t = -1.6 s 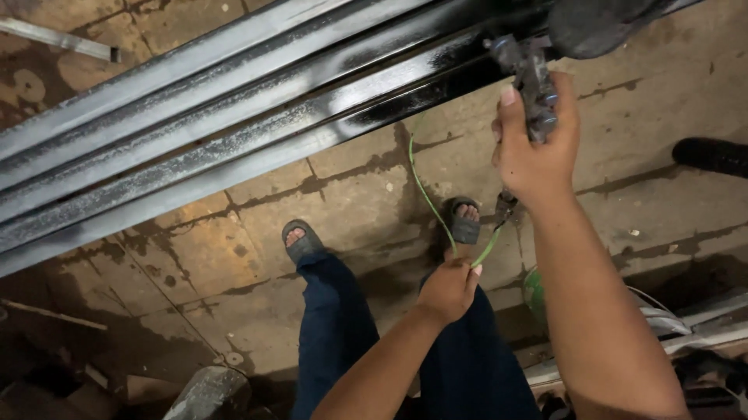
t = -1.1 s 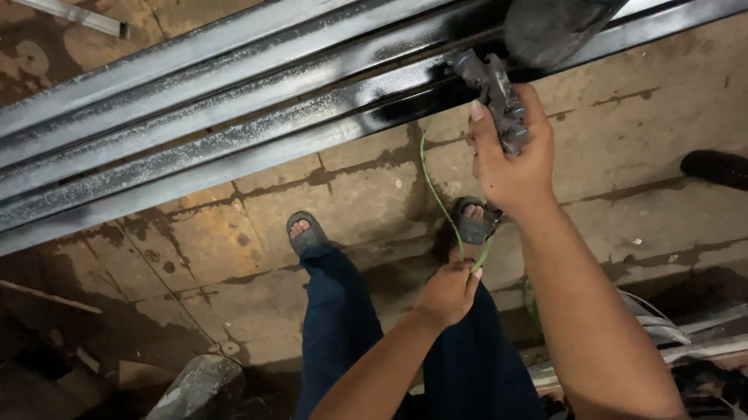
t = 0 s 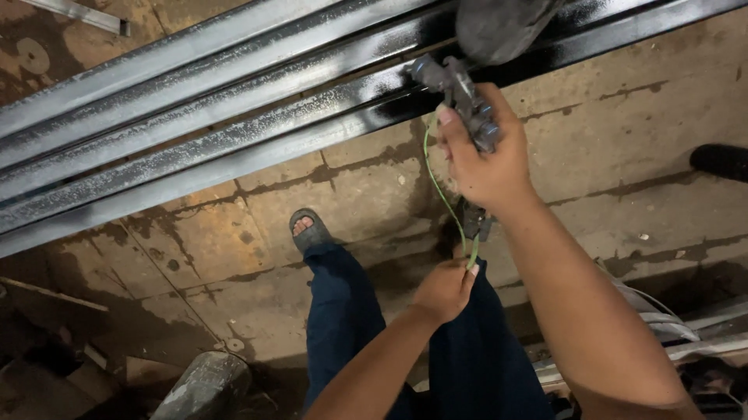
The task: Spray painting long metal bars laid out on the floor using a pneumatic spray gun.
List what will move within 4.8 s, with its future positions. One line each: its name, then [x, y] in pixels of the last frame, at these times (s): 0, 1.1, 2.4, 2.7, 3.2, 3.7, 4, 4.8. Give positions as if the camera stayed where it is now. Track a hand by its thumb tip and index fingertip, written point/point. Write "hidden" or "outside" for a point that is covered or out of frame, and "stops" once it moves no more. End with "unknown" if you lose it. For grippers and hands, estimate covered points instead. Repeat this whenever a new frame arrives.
gray pneumatic spray gun with paint cup: [465, 96] [599, 56] [500, 66] [459, 77] [440, 79] [477, 66] [506, 58] [596, 41]
left hand: [475, 268]/[466, 285] [496, 270]/[488, 272] [478, 272]/[472, 264] [470, 271]/[463, 275] [469, 272]/[458, 285] [471, 270]/[465, 265] [476, 269]/[470, 257] [495, 271]/[487, 265]
right hand: [448, 107]/[444, 110] [573, 62]/[588, 56] [475, 83]/[481, 87] [439, 95]/[444, 95] [422, 100]/[424, 98] [452, 81]/[458, 91] [478, 75]/[481, 83] [571, 48]/[573, 51]

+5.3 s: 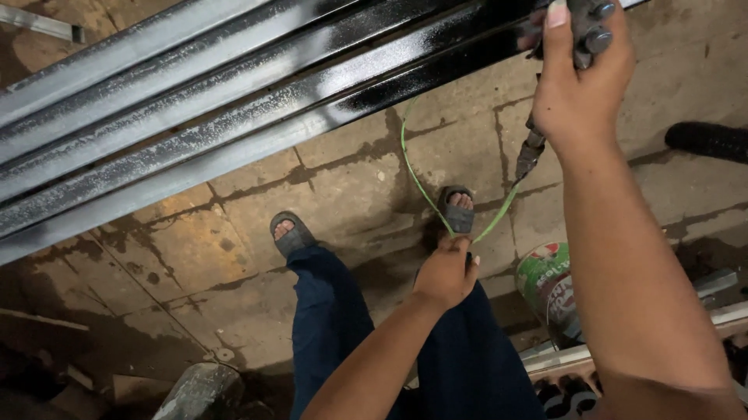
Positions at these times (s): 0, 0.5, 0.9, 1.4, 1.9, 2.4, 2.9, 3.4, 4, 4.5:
gray pneumatic spray gun with paint cup: [587, 19] [552, 16] [493, 26] [429, 49] [399, 64] [472, 35] [539, 14] outside [536, 22] [467, 28]
left hand: [477, 259]/[468, 246] [474, 261]/[467, 248] [467, 263]/[461, 247] [460, 266]/[454, 253] [456, 268]/[449, 254] [457, 264]/[448, 259] [470, 261]/[461, 249] [488, 257]/[479, 234] [485, 259]/[477, 235] [475, 261]/[465, 243]
right hand: [560, 18]/[559, 1] [523, 15]/[528, 15] [473, 33]/[480, 52] [409, 71]/[420, 70] [384, 86]/[393, 86] [452, 42]/[461, 67] [516, 30]/[518, 40] outside [503, 20]/[508, 15] [442, 32]/[457, 52]

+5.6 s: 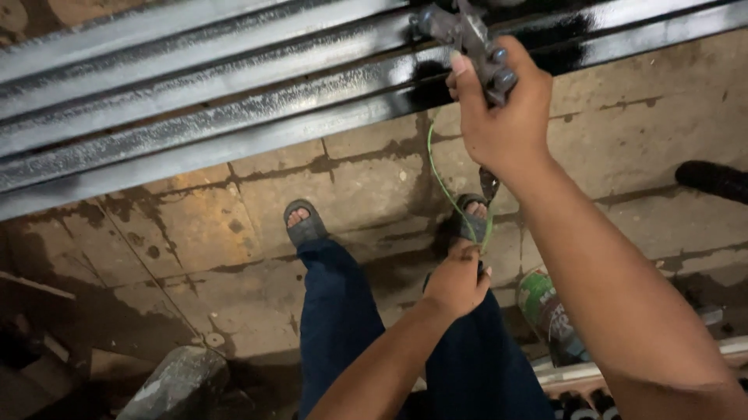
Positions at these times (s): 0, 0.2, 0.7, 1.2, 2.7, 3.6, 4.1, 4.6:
gray pneumatic spray gun with paint cup: [477, 47] [486, 39] [535, 31] [589, 26] outside [611, 6] [563, 15] [518, 26]
thin green air hose: [470, 233] [469, 232] [474, 235] [481, 236] [501, 234] [492, 236] [486, 236] [479, 236]
left hand: [489, 271]/[473, 255] [486, 269]/[472, 249] [494, 267]/[478, 256] [504, 267]/[489, 252] [532, 267]/[518, 243] [516, 270]/[503, 257] [506, 270]/[492, 262] [496, 270]/[481, 259]
right hand: [457, 70]/[461, 63] [464, 55]/[473, 70] [510, 36]/[517, 56] [566, 25]/[565, 48] outside/[659, 29] [589, 14]/[589, 40] [539, 27]/[542, 48] [494, 41]/[506, 51]

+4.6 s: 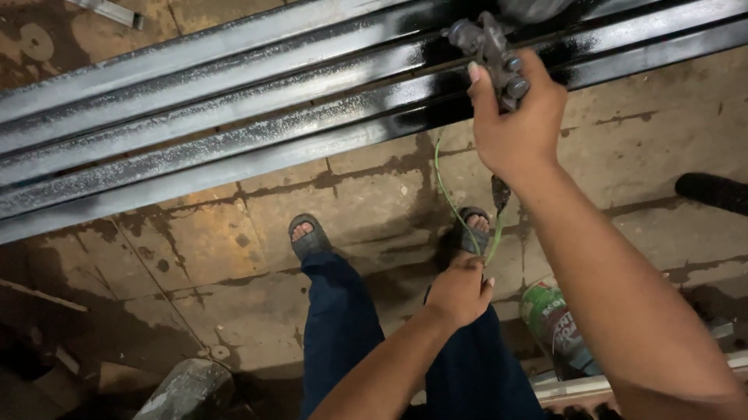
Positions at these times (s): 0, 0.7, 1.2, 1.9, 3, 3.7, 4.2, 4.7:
gray pneumatic spray gun with paint cup: [497, 57] [469, 63] [553, 38] [691, 26] outside [718, 59] [651, 13] [543, 46]
thin green air hose: [476, 249] [471, 246] [476, 247] [497, 247] [501, 287] [557, 233] [507, 203] [488, 201]
left hand: [492, 281]/[478, 271] [485, 281]/[469, 271] [499, 282]/[482, 259] [525, 279]/[509, 261] [511, 331]/[506, 319] [454, 374]/[434, 362] [438, 370]/[426, 357] [434, 374]/[427, 362]
right hand: [475, 70]/[488, 79] [450, 78]/[459, 92] [532, 44]/[536, 67] [670, 35]/[662, 51] outside/[724, 210] [687, 69]/[662, 102] [627, 15]/[609, 59] [518, 52]/[518, 95]

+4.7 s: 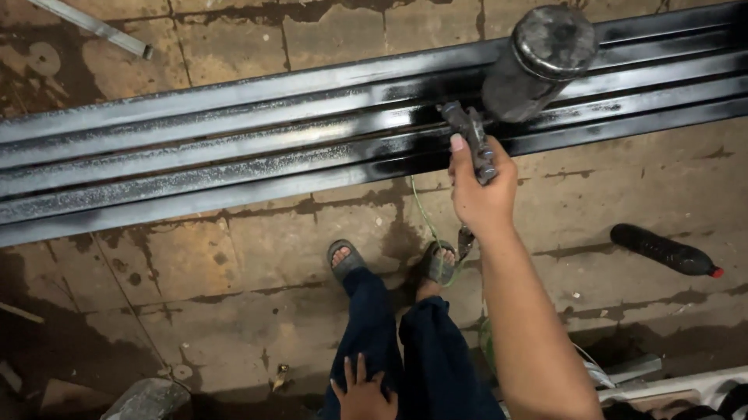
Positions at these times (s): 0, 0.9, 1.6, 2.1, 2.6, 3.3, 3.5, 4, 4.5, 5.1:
gray pneumatic spray gun with paint cup: [476, 136] [474, 144] [551, 124] [543, 123] [503, 132] [449, 144] [439, 147] [490, 132] [537, 122] [539, 114]
thin green air hose: [436, 241] [445, 252] [474, 255] [482, 251] [477, 251] [458, 246] [450, 249] [455, 254] [471, 250] [469, 248]
left hand: [392, 390]/[387, 380] [402, 393]/[390, 384] [410, 394]/[394, 381] stops
right hand: [459, 139]/[459, 166] [460, 144]/[457, 172] [536, 123]/[525, 149] [528, 122]/[524, 145] [491, 135]/[492, 161] [437, 152]/[441, 172] [428, 155]/[424, 168] [473, 129]/[468, 156] [523, 119]/[514, 149] [527, 113]/[521, 135]

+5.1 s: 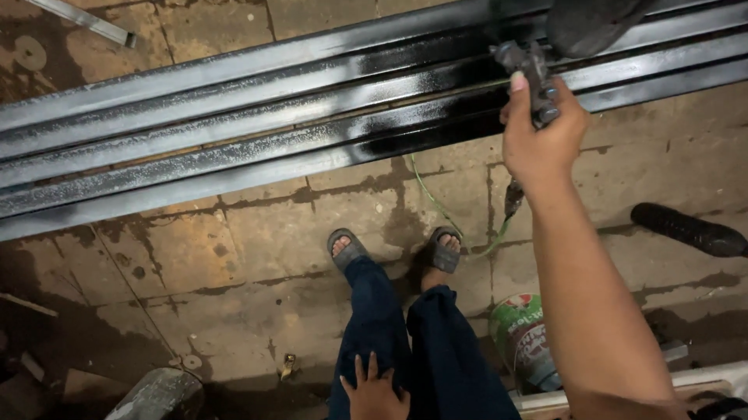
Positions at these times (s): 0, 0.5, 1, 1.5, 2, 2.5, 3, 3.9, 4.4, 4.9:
gray pneumatic spray gun with paint cup: [535, 78] [474, 93] [430, 102] [454, 93] [509, 77] [580, 69] [640, 48] [526, 101] [584, 76] [665, 55]
thin green air hose: [459, 237] [443, 234] [430, 230] [432, 237] [456, 238] [469, 238] [482, 229] [475, 243] [479, 242] [490, 225]
right hand: [520, 77]/[516, 105] [459, 93]/[462, 127] [414, 107]/[421, 136] [436, 92]/[434, 125] [494, 75]/[488, 104] [564, 63]/[547, 103] [626, 46]/[616, 70] [506, 101]/[500, 118] [564, 73]/[562, 99] [643, 39]/[633, 71]

